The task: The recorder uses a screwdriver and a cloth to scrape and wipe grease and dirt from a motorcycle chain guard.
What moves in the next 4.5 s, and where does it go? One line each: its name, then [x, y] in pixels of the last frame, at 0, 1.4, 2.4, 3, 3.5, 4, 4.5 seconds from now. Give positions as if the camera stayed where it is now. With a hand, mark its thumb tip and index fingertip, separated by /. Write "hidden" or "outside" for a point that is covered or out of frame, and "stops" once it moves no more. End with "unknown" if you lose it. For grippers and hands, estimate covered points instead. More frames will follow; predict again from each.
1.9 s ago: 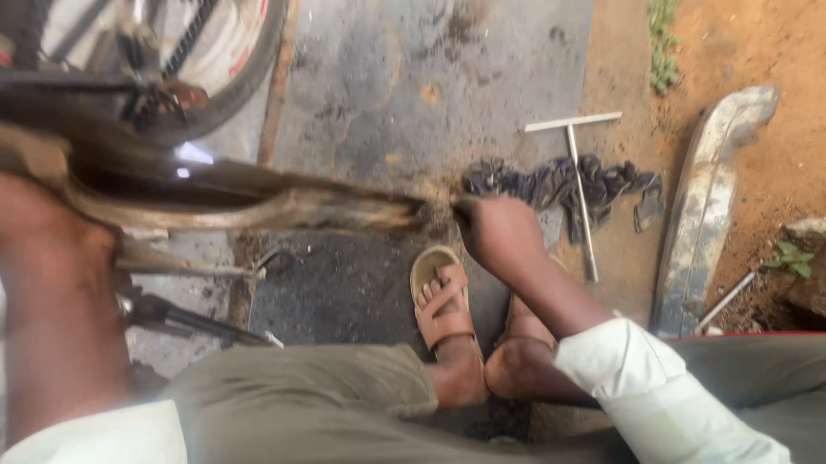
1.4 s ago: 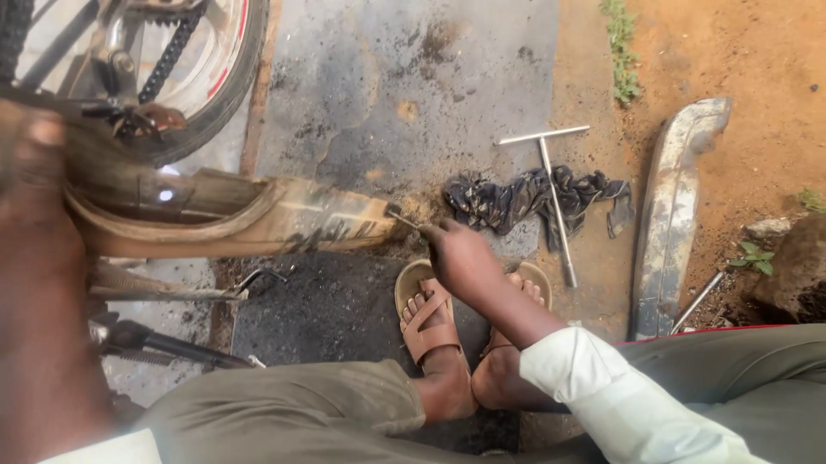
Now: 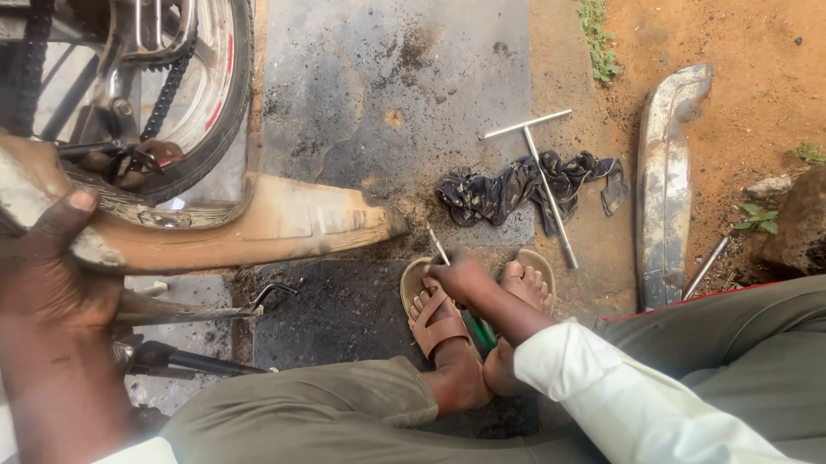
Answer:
dirty brown metal chain guard: [213, 235] [215, 237] [203, 272] [184, 227] [192, 224] [199, 233] [202, 231]
green-handled screwdriver: [462, 294] [352, 317] [267, 297] [211, 209] [341, 324] [283, 285] [294, 265]
left hand: [100, 202]/[41, 159] [74, 200]/[51, 177] [56, 228]/[91, 169] [72, 180]/[113, 129] [95, 187]/[104, 133] [85, 204]/[136, 136] [116, 206]/[167, 133]
right hand: [427, 265]/[433, 270] [329, 286]/[318, 259] [309, 317]/[262, 291] [293, 259]/[227, 214] [280, 288]/[247, 246] [312, 305]/[272, 276] [322, 283]/[288, 256]

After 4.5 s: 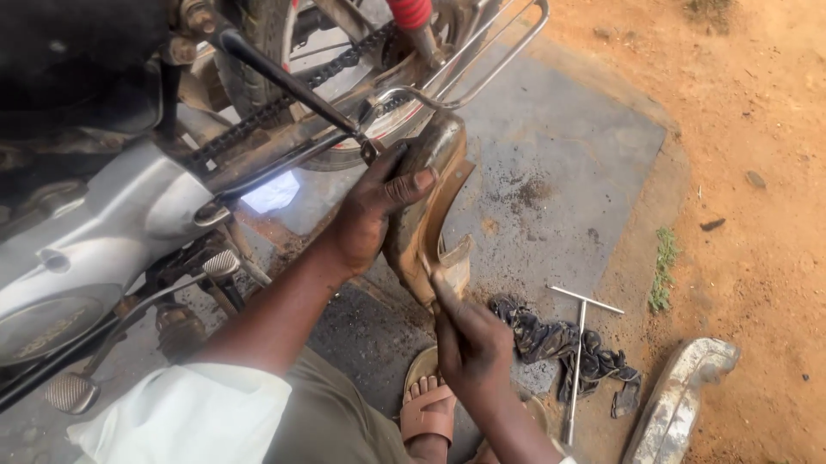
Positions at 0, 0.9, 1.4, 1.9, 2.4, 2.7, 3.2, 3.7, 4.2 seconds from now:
dirty brown metal chain guard: [423, 226] [420, 233] [425, 230] [435, 245] [436, 237] [433, 240] [432, 239] [433, 239] [418, 234]
green-handled screwdriver: [434, 286] [437, 262] [450, 332] [462, 338] [470, 356] [453, 375] [431, 298] [433, 277] [420, 276]
left hand: [423, 181]/[437, 152] [424, 184]/[432, 152] [436, 194]/[436, 158] [438, 205]/[440, 160] [442, 206]/[443, 163] [436, 202]/[433, 152] [428, 199]/[435, 158] [435, 206]/[442, 165] [414, 192]/[423, 151]
right hand: [440, 313]/[439, 278] [440, 308]/[439, 263] [445, 304]/[448, 261] [456, 289]/[453, 248] [456, 275]/[456, 226] [442, 321]/[438, 274] [436, 335]/[432, 288] [443, 320]/[440, 280] [442, 324]/[432, 283]

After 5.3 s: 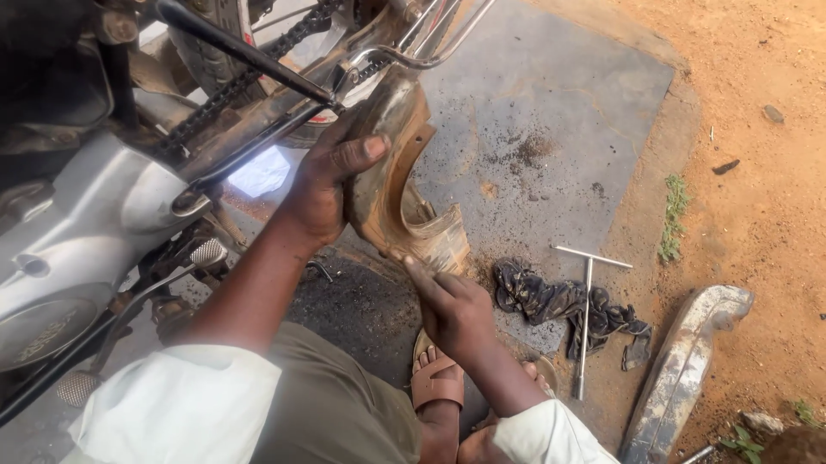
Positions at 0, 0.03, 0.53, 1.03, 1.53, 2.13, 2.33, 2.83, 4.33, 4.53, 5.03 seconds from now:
dirty brown metal chain guard: [391, 193] [390, 196] [383, 194] [380, 200] [383, 201] [370, 198] [372, 204] [374, 201] [394, 201] [398, 202] [402, 220]
green-handled screwdriver: [400, 258] [392, 261] [416, 262] [435, 349] [408, 362] [404, 346] [432, 349] [412, 353] hidden hidden hidden
left hand: [374, 149]/[390, 112] [376, 150]/[392, 112] [366, 130]/[364, 90] [365, 132]/[333, 88] [357, 136]/[312, 97] [336, 127]/[308, 102] [332, 130]/[319, 105] [340, 130]/[324, 97] [373, 144]/[347, 104] [368, 140]/[351, 102] [375, 162]/[372, 119]
right hand: [428, 295]/[412, 264] [422, 294]/[404, 262] [435, 291]/[423, 266] [421, 288]/[420, 259] [406, 291]/[414, 259] [403, 288]/[411, 254] [430, 302]/[432, 278] [402, 286]/[407, 250] [415, 265]/[412, 205] [428, 279]/[418, 223] [422, 312]/[416, 252]

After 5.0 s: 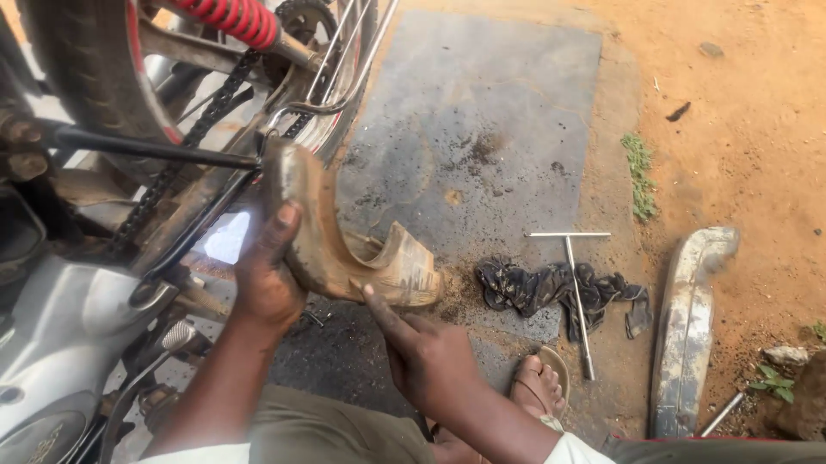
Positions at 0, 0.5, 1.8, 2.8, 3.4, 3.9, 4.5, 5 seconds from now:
dirty brown metal chain guard: [342, 255] [330, 217] [325, 242] [318, 245] [317, 224] [327, 228] [365, 219] [348, 276]
green-handled screwdriver: hidden [412, 429] [423, 347] hidden [589, 349] stops
dark patterned cloth: [558, 290] [558, 290] [558, 290] [558, 290] [555, 275] [618, 221] [518, 165] [107, 211]
left hand: [288, 213]/[293, 165] [313, 211]/[298, 163] [259, 185]/[264, 152] [266, 196]/[236, 153] [270, 174]/[221, 172] [295, 188]/[225, 164] [259, 153]/[296, 123] [243, 153]/[271, 110]
right hand: [389, 337]/[362, 283] [350, 294]/[351, 221] [391, 277]/[383, 247] [529, 312]/[509, 277] [529, 297]/[529, 269] [700, 190]/[682, 173] [574, 121]/[532, 80] [264, 218]/[226, 183]

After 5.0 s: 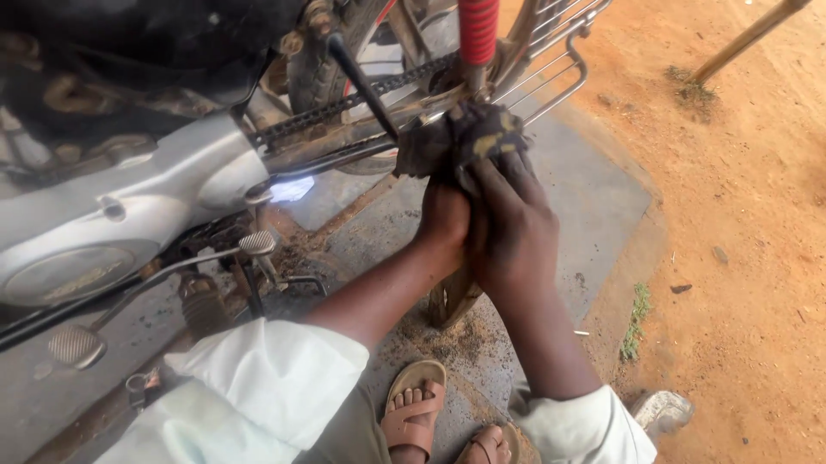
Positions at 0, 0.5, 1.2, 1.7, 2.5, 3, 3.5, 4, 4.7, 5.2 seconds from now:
dirty brown metal chain guard: [458, 277] [470, 224] [479, 189] [489, 254] [460, 224] [458, 209] [463, 208] [497, 241] [511, 269] [544, 282]
dark patterned cloth: [467, 142] [573, 230] [504, 238] [608, 287] [607, 274] [468, 314] [513, 285] [575, 324] [605, 324] [602, 334]
left hand: [456, 144]/[487, 128] [459, 123]/[477, 122] [474, 137]/[505, 157] [523, 198]/[515, 179] [487, 182]/[427, 129] [473, 157]/[390, 135] [486, 160]/[398, 134] [517, 199]/[495, 134] [465, 153]/[470, 199] [554, 196]/[523, 188]
right hand: [474, 201]/[473, 162] [634, 270]/[617, 253] [465, 273]/[465, 253] [634, 302]/[600, 280] [679, 238]/[635, 220] [465, 322]/[469, 312] [460, 286]/[464, 277] [602, 320]/[602, 303] [647, 320]/[645, 302] [642, 333]/[640, 316]

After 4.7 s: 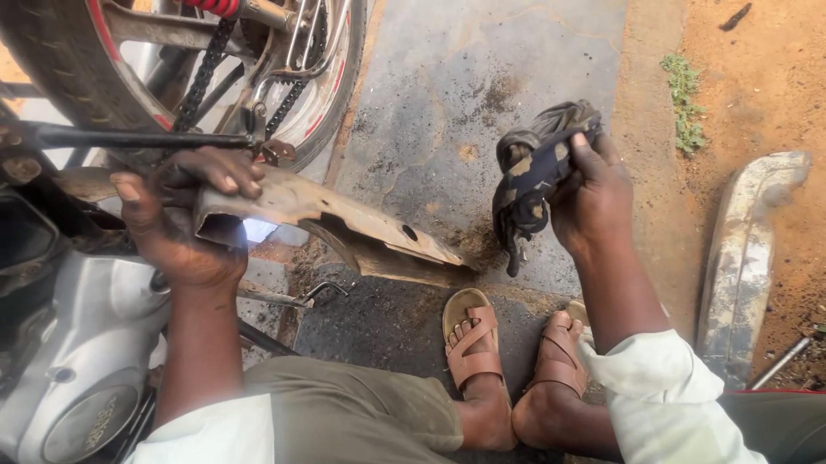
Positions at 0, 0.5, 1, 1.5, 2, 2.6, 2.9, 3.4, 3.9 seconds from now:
dirty brown metal chain guard: [338, 226] [367, 219] [299, 189] [345, 214] [360, 262] [568, 137] [360, 78] [327, 178] [313, 186]
dark patterned cloth: [536, 174] [542, 185] [388, 191] [453, 199] [577, 280] [654, 201] [654, 201] [654, 201] [645, 227]
left hand: [119, 192]/[229, 199] [237, 158]/[273, 140] [257, 169]/[284, 151] [184, 137]/[246, 161] [109, 188]/[196, 222] [322, 210]/[319, 212] [327, 242]/[261, 97] [300, 179]/[255, 145] [312, 174]/[259, 149]
right hand: [581, 135]/[572, 114] [589, 152]/[584, 130] [371, 231]/[393, 157] [459, 213]/[451, 197] [604, 228]/[582, 216] [696, 65]/[608, 44] [400, 183]/[404, 59] [552, 216]/[565, 200] [622, 288]/[644, 272]

